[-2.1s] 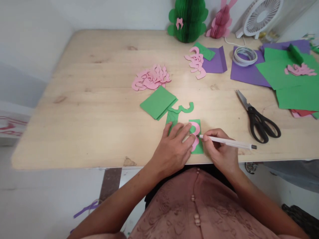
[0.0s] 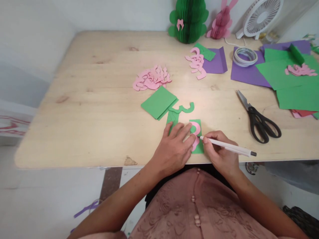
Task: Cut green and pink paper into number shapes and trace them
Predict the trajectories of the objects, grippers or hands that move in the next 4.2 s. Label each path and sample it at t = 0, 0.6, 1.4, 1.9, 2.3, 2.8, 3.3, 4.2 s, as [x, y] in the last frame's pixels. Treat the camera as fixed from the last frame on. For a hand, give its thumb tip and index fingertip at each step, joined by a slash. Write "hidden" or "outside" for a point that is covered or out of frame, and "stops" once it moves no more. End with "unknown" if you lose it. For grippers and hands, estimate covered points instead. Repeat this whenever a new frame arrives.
white pen with dark end: [228, 146] [229, 147] [230, 150] [231, 152] [231, 154] [231, 155] stops
right hand: [205, 139]/[204, 141] [206, 140]/[205, 143] [207, 142]/[206, 144] [207, 142]/[207, 144] [207, 143]/[207, 145] [207, 144]/[207, 147] stops

